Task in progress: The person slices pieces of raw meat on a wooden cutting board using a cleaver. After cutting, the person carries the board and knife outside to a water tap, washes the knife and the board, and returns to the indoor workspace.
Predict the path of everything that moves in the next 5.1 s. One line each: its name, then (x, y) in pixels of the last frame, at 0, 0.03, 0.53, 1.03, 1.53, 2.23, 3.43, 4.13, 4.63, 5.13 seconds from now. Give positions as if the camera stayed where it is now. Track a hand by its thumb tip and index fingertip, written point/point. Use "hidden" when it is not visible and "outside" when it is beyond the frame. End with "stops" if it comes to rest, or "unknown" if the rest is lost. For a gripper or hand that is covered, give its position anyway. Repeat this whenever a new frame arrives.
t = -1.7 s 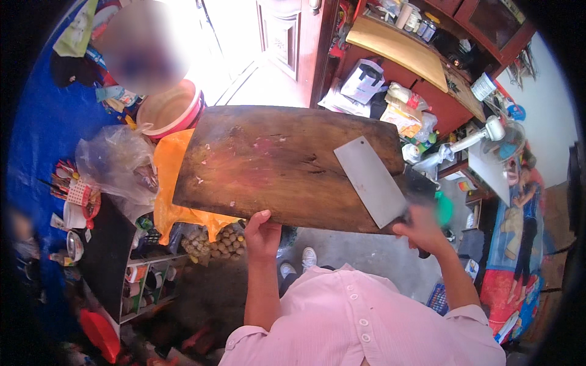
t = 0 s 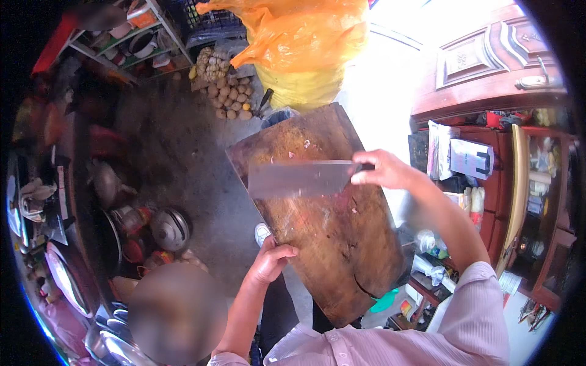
wooden cutting board: (319, 218) (318, 218) (314, 216) (314, 227) (305, 229) (305, 228) (299, 231) (293, 223) (291, 231) (286, 230)
cleaver with black handle: (304, 178) (303, 168) (347, 234) (321, 198) (295, 150) (311, 171) (309, 158) (299, 159) (297, 140) (300, 135)
left hand: (296, 252)/(300, 232) (295, 251)/(298, 232) (283, 248)/(288, 232) (288, 254)/(291, 237) (281, 257)/(285, 242) (279, 252)/(282, 239) (274, 251)/(278, 238) (267, 252)/(271, 239) (267, 260)/(273, 245) (268, 260)/(269, 244)
right hand: (357, 184)/(356, 174) (355, 175)/(355, 165) (385, 220)/(381, 212) (356, 181)/(354, 174) (329, 146)/(328, 142) (345, 166)/(345, 161) (345, 166)/(348, 162) (331, 154)/(332, 150) (329, 149)/(330, 146) (323, 155)/(326, 153)

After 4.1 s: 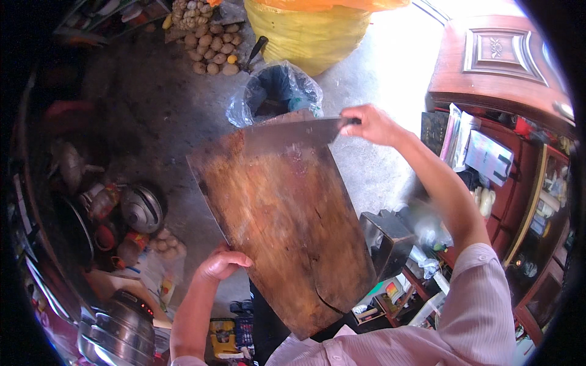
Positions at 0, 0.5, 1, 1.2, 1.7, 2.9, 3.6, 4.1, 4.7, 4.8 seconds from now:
wooden cutting board: (282, 221) (280, 229) (273, 227) (277, 224) (448, 167) (508, 17) outside hidden outside hidden
cleaver with black handle: (297, 135) (296, 107) (301, 99) (291, 111) (449, 230) hidden outside hidden hidden hidden
left hand: (248, 263)/(254, 241) (249, 268)/(256, 244) (249, 267)/(251, 242) (254, 268)/(254, 240) (380, 286)/(384, 247) unknown
right hand: (343, 133)/(344, 126) (340, 125)/(343, 121) (331, 132)/(335, 128) (351, 163)/(351, 150) (443, 276)/(467, 254) (523, 56)/(518, 63) unknown

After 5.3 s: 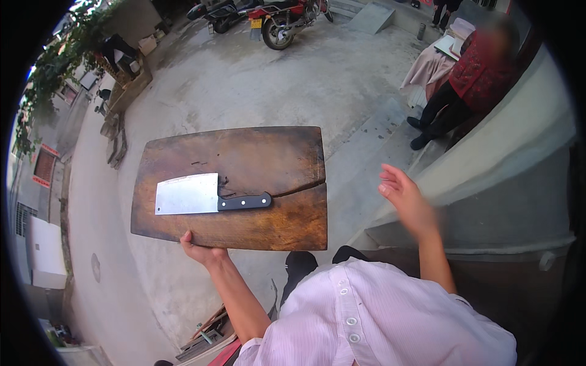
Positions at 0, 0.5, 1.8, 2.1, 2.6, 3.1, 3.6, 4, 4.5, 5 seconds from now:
wooden cutting board: (233, 186) (241, 119) (318, 7) (338, 2) (376, 3) (398, 3) (420, 6) (429, 8) (442, 15) (451, 24)
cleaver with black handle: (194, 195) (217, 121) (344, 10) (363, 9) (397, 8) (414, 9) (434, 13) (441, 14) (452, 21) (456, 30)
left hand: (186, 232)/(188, 215) (208, 147)/(211, 138) (303, 10)/(306, 10) (326, 1)/(329, 1) (365, 1)/(368, 1) (388, 1)/(391, 2) (411, 3)/(413, 4) (421, 5)/(423, 6) (436, 12)/(439, 14) (446, 20)/(447, 23)
right hand: (378, 187)/(382, 168) (246, 135)/(246, 125) (339, 19)/(344, 21) (355, 14)/(358, 15) (389, 12)/(391, 13) (407, 10)/(409, 12) (428, 14)/(429, 15) (436, 15)/(437, 16) (446, 20)/(446, 21) (449, 27)/(450, 28)

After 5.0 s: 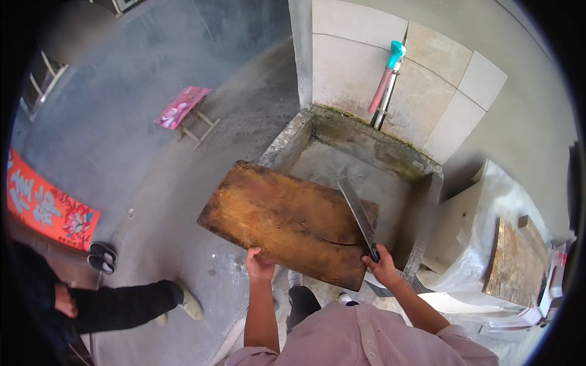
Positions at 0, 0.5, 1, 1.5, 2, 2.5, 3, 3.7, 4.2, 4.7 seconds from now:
wooden cutting board: (288, 224) (275, 209) (282, 203) stops
cleaver with black handle: (358, 215) (321, 220) (342, 172) (352, 145) (355, 134) (352, 128) (364, 150) (362, 154) (364, 127) (363, 127)
left hand: (260, 249)/(265, 235) (247, 236)/(253, 228) (313, 193)/(311, 192) (358, 154)/(353, 150) (363, 140)/(364, 140) (351, 134)/(338, 122) (356, 130)/(345, 119) (337, 131)/(333, 127) (384, 132)/(378, 123) (389, 141)/(382, 126)
right hand: (365, 260)/(374, 257) (333, 254)/(344, 246) (350, 209)/(361, 204) (393, 58)/(403, 56) (410, 52)/(406, 55) (370, 163)/(375, 163) (388, 183)/(393, 179) (386, 185)/(387, 192) (384, 161)/(379, 167) (393, 159)/(387, 169)

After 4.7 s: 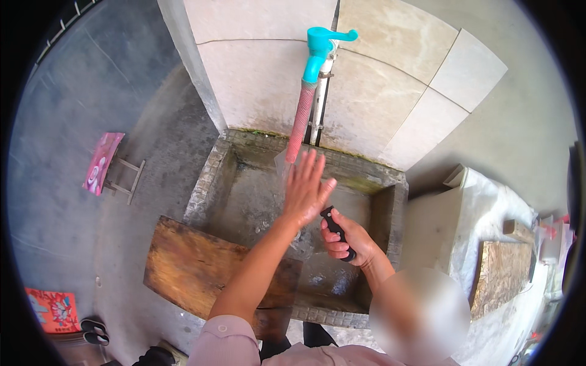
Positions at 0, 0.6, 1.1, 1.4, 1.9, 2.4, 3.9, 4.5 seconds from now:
cleaver with black handle: (287, 169) (306, 199) (283, 193) (280, 187) (313, 158) (299, 156) (260, 164) (288, 200)
left hand: (329, 177)/(317, 154) (276, 169)/(284, 166) (273, 178)/(277, 176) (272, 169)/(275, 164) (295, 165)/(296, 170) (293, 167)/(288, 164) (321, 195)/(326, 191) (174, 270)/(164, 264)
right hand: (337, 213)/(329, 229) (346, 224)/(333, 241) (295, 237)/(305, 229) (283, 165)/(279, 162) (280, 188)/(278, 192) (261, 242)/(258, 243) (275, 183)/(279, 183) (307, 214)/(307, 236)

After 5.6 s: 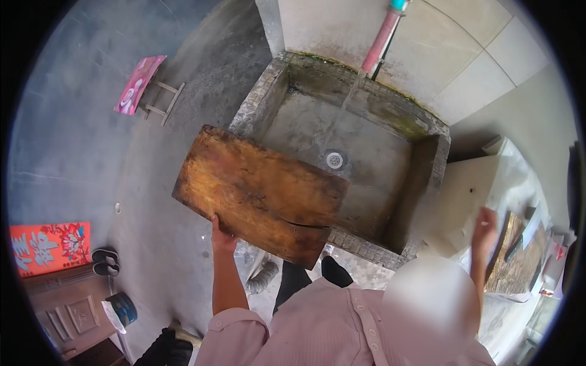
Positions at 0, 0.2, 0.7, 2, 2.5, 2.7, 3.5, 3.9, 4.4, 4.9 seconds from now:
wooden cutting board: (260, 195) (261, 193) (314, 164) (349, 171) (364, 122) (366, 117) (362, 138) (355, 126) (349, 126) (360, 125)
left hand: (213, 215)/(224, 211) (218, 215)/(230, 208) (273, 183)/(278, 175) (315, 180)/(316, 173) (311, 137)/(326, 135) (312, 132)/(330, 131) (318, 135)/(329, 134) (315, 138)/(328, 137) (312, 140)/(324, 141) (316, 145)/(323, 146)
right hand: (485, 216)/(487, 214) (344, 173)/(351, 169) (392, 153)/(397, 167) (418, 162)/(421, 179) (433, 133)/(437, 143) (436, 125)/(443, 134) (427, 138)/(435, 140) (336, 175)/(331, 148) (325, 142)/(320, 123) (304, 98)/(302, 85)

